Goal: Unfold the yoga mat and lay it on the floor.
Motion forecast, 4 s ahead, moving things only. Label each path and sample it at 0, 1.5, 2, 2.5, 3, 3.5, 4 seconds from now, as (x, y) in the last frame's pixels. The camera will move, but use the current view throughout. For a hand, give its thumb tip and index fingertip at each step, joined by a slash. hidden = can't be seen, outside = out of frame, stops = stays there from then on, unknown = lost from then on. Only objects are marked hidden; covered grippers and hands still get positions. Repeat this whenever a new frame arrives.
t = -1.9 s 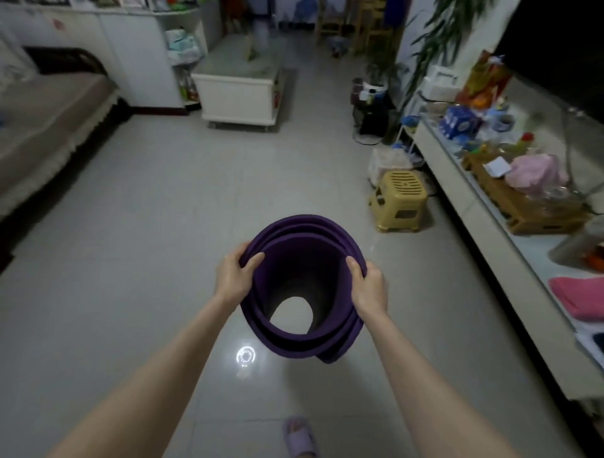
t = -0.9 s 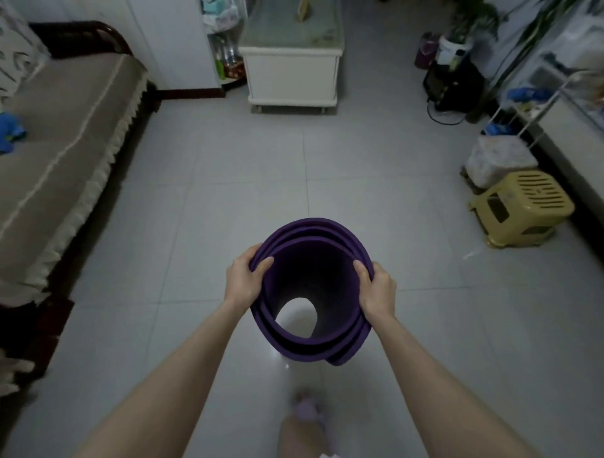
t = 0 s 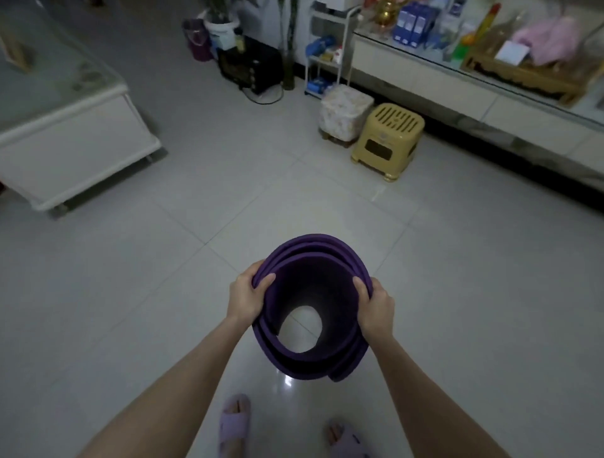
purple yoga mat: (311, 306) (302, 274) (294, 286) (287, 301) (290, 308) (270, 279) (323, 347)
left hand: (273, 271)/(272, 259) (297, 224)/(292, 239) (290, 241)/(289, 252) (288, 259)/(285, 264) (286, 261)/(282, 268) (272, 224)/(271, 228) (310, 297)/(310, 294)
right hand: (358, 276)/(357, 281) (353, 256)/(351, 279) (333, 260)/(325, 274) (323, 271)/(317, 287) (328, 281)/(325, 291) (313, 264)/(308, 276) (370, 331)/(368, 337)

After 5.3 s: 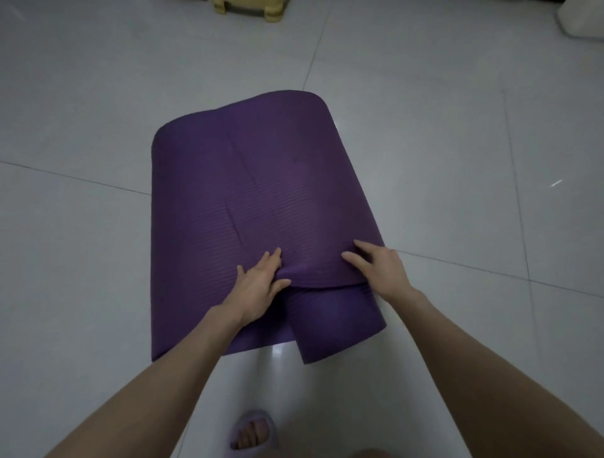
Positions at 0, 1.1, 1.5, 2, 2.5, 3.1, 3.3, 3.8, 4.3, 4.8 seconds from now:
purple yoga mat: (260, 222) (245, 253) (276, 251) (334, 270) (367, 281) (361, 260) (353, 254) (326, 234) (312, 218) (311, 221)
left hand: (288, 276)/(278, 246) (299, 281)/(286, 252) (358, 295)/(353, 263) (369, 288)/(358, 257) (341, 248)/(322, 214) (300, 248)/(292, 220) (294, 242)/(255, 214) (281, 205)/(243, 213) (283, 188)/(247, 189) (255, 195)/(248, 227)
right hand: (341, 256)/(354, 241) (314, 259)/(346, 234) (386, 264)/(408, 255) (399, 290)/(425, 262) (395, 288)/(406, 273) (327, 228)/(339, 203) (303, 220)/(315, 188) (284, 186)/(294, 148) (265, 157)/(280, 120) (277, 173)/(283, 138)

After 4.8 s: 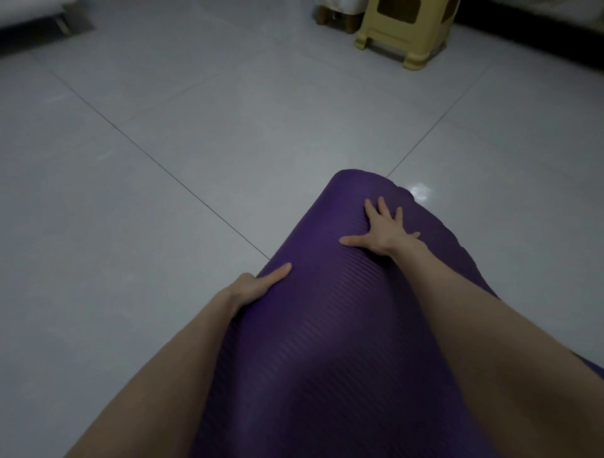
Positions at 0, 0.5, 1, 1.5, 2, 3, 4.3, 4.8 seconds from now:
purple yoga mat: (354, 326) (306, 308) (296, 292) (281, 291) (273, 277) (251, 254) (242, 238) (234, 213)
left hand: (293, 261)/(272, 289) (280, 242)/(250, 218) (226, 227)/(209, 251) (215, 233)/(163, 220) (193, 201)/(169, 216) (200, 246)/(192, 241) (163, 198)/(135, 173) (147, 174)/(130, 171)
right hand: (338, 239)/(365, 197) (308, 230)/(286, 164) (300, 238)/(279, 184) (243, 264)/(292, 214) (237, 259)/(284, 224) (213, 271)/(252, 228) (192, 248)/(236, 202) (181, 218)/(220, 180)

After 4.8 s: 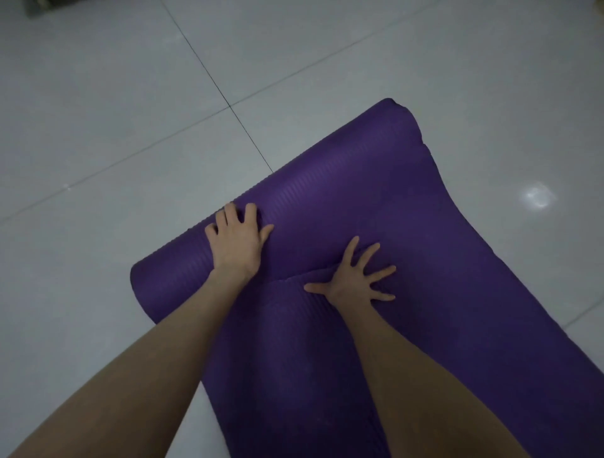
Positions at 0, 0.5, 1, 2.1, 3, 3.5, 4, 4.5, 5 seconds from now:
purple yoga mat: (373, 307) (375, 298) (336, 309) (309, 272) (312, 304) (325, 356) (334, 385) outside outside
left hand: (269, 222)/(248, 209) (275, 174)/(261, 199) (267, 189)/(260, 200) (249, 194)/(240, 165) (247, 214)/(235, 177) (277, 282)/(275, 231) (279, 292)/(271, 242) outside/(373, 396) outside/(378, 395)
right hand: (298, 287)/(356, 236) (295, 283)/(357, 234) (265, 279)/(339, 227) (231, 238)/(290, 197) (241, 263)/(305, 233) (279, 339)/(352, 313) (290, 375)/(364, 346) outside outside

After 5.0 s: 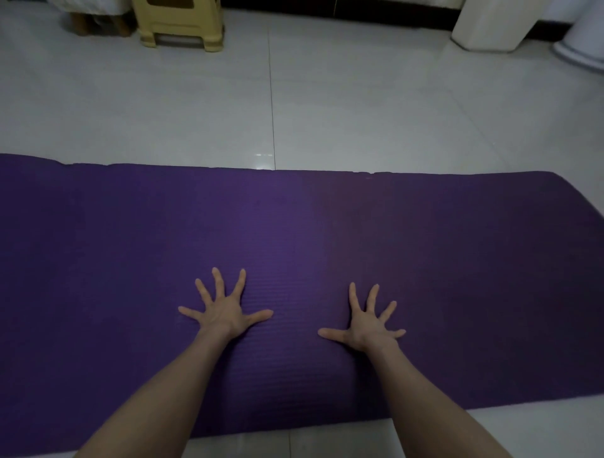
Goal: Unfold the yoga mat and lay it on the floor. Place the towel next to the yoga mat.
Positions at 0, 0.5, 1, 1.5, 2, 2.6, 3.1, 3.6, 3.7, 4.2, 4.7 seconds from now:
purple yoga mat: (288, 297) (287, 296) (290, 296) (319, 262) stops
left hand: (277, 312)/(243, 270) (285, 318)/(250, 275) (286, 320)/(251, 275) (311, 302)/(274, 262) unknown
right hand: (315, 334)/(351, 282) (319, 333)/(353, 282) (320, 333)/(356, 283) (377, 296)/(404, 262) unknown

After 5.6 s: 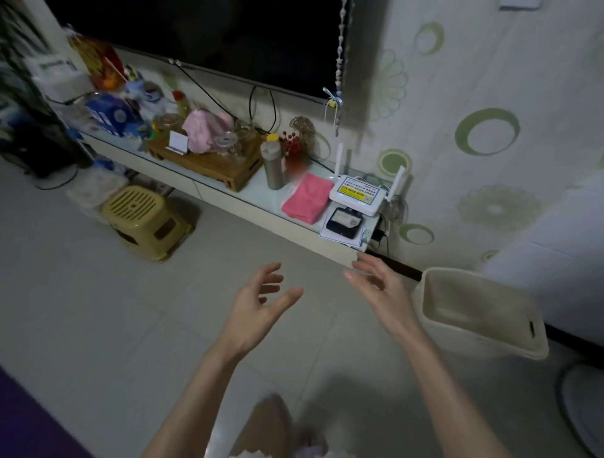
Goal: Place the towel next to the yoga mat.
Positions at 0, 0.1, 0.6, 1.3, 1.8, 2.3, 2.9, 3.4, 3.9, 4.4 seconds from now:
folded pink towel with white trim: (308, 197) (308, 197) (308, 197) (308, 197) (307, 195) (307, 185) (301, 279) outside outside outside
left hand: (300, 286)/(285, 260) (294, 256)/(280, 236) (276, 172)/(272, 164) (293, 195)/(284, 192) (301, 193)/(292, 199) (299, 179)/(297, 178) (291, 271)/(296, 266) outside outside outside
right hand: (345, 271)/(354, 250) (334, 247)/(343, 229) (296, 180)/(303, 173) (306, 186)/(321, 190) (311, 189)/(320, 193) (316, 180)/(322, 183) (314, 283)/(316, 289) outside outside outside

